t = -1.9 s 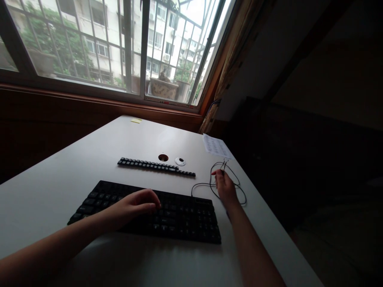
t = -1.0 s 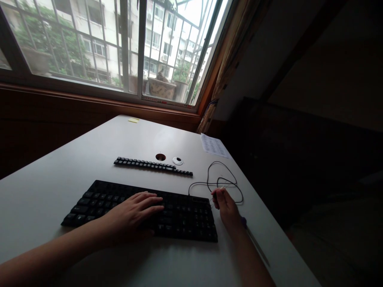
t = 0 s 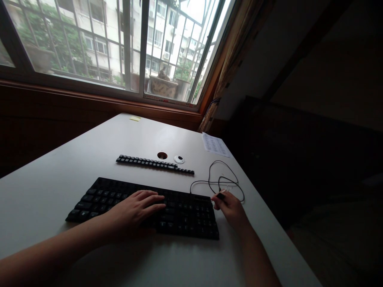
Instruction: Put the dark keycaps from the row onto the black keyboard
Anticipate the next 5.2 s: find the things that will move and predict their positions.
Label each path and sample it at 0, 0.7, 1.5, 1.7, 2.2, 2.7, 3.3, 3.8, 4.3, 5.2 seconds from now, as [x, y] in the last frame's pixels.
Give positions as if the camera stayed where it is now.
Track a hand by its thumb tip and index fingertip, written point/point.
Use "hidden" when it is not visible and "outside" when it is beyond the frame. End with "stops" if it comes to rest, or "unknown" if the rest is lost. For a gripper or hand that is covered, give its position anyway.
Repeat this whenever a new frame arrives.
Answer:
wire keycap puller: [221, 196] [219, 196] [221, 196] [218, 197] [220, 197] [217, 199] [219, 199] [225, 196] [203, 191] [179, 199]
dark keycap: hidden hidden hidden hidden hidden hidden hidden hidden [186, 194] [156, 199]
left hand: [151, 225]/[167, 207] [151, 226]/[167, 207] [152, 227]/[167, 207] [152, 228]/[168, 207] [152, 227]/[167, 208] [152, 227]/[167, 207] [152, 227]/[167, 207] [152, 228]/[168, 207] [155, 206]/[162, 199] [156, 201]/[160, 195]
right hand: [215, 197]/[214, 202] [209, 200]/[211, 201] [211, 198]/[213, 202] [210, 199]/[212, 203] [211, 198]/[213, 202] [210, 199]/[210, 204] [210, 199]/[212, 203] [213, 195]/[213, 199] [190, 193]/[189, 194] [160, 203]/[159, 202]

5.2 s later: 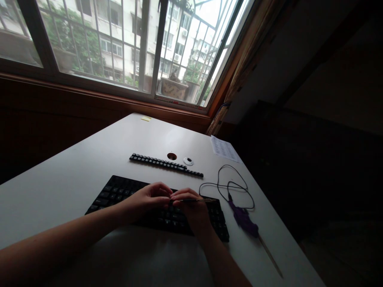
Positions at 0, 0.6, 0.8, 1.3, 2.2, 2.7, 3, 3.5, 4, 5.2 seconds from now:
wire keycap puller: [193, 200] [190, 200] [190, 197] [203, 204] [185, 210] [221, 178] [215, 174] stops
dark keycap: [170, 199] [171, 199] [172, 201] [171, 198] [171, 201] [210, 175] [208, 174] [206, 175] stops
left hand: [170, 201]/[173, 195] [169, 199]/[169, 192] [169, 203]/[169, 194] [168, 198]/[163, 194] [168, 200]/[166, 198] [169, 200]/[171, 200] stops
right hand: [174, 203]/[174, 202] [175, 203]/[174, 200] [177, 203]/[176, 201] [193, 199]/[187, 204] [174, 207]/[172, 201] [211, 178]/[211, 176] [210, 177]/[208, 175] [209, 177]/[207, 174] stops

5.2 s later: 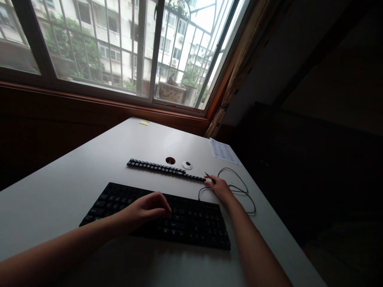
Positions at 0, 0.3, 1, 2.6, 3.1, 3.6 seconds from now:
wire keycap puller: [212, 179] [215, 179] hidden hidden [236, 211] [243, 213]
left hand: [167, 212]/[169, 210] [166, 213]/[169, 210] [160, 212]/[165, 211] [112, 184]/[115, 184] [116, 182]/[118, 182] [117, 182]/[116, 183]

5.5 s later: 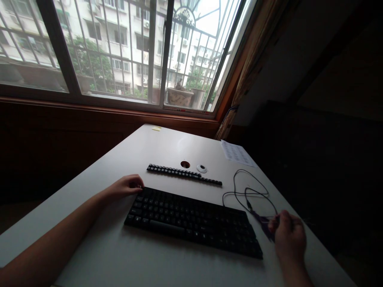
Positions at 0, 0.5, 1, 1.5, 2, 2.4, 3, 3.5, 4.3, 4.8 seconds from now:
wire keycap puller: [280, 222] [239, 209] [196, 195] [153, 181] [150, 183] [145, 184] [157, 182] [156, 181] [159, 179] [158, 178]

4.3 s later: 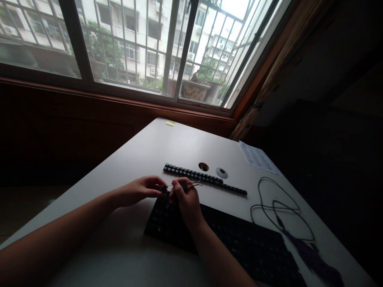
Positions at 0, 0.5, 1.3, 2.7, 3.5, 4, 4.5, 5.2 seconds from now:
wire keycap puller: [183, 187] [183, 186] [184, 186] [186, 185] [196, 189] [174, 195] [175, 189] [176, 189]
left hand: [162, 195]/[166, 188] [165, 194]/[163, 190] [166, 192]/[164, 188] [164, 187]/[164, 186] [163, 183]/[161, 182] [162, 186]/[162, 182] [161, 180]/[162, 181] [163, 189]/[165, 185]
right hand: [175, 181]/[176, 184] [175, 182]/[175, 185] [178, 181]/[178, 183] [181, 182]/[181, 185] [193, 180]/[188, 193] [163, 193]/[163, 182] [169, 188]/[167, 181] [169, 188]/[171, 181]

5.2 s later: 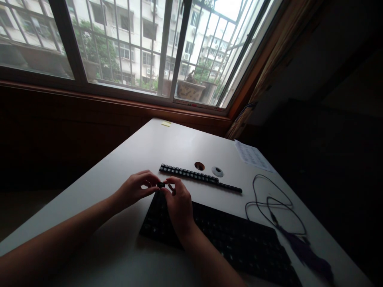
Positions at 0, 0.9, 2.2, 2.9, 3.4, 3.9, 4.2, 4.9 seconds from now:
wire keycap puller: [172, 189] [184, 184] [184, 185] [184, 185] [184, 185] [184, 185] [185, 185] [181, 188]
dark keycap: [162, 185] [159, 175] stops
left hand: [158, 189]/[160, 185] [158, 177]/[158, 176] [156, 176]/[163, 174] [156, 176]/[163, 174] [154, 176]/[163, 174] [154, 176]/[163, 174] [153, 175]/[163, 170] [156, 186]/[156, 186]
right hand: [165, 188]/[166, 181] [177, 179]/[177, 181] [176, 180]/[176, 181] [176, 181]/[176, 182] [176, 181]/[176, 181] [177, 180]/[176, 181] [178, 179]/[177, 181] [188, 181]/[180, 187]

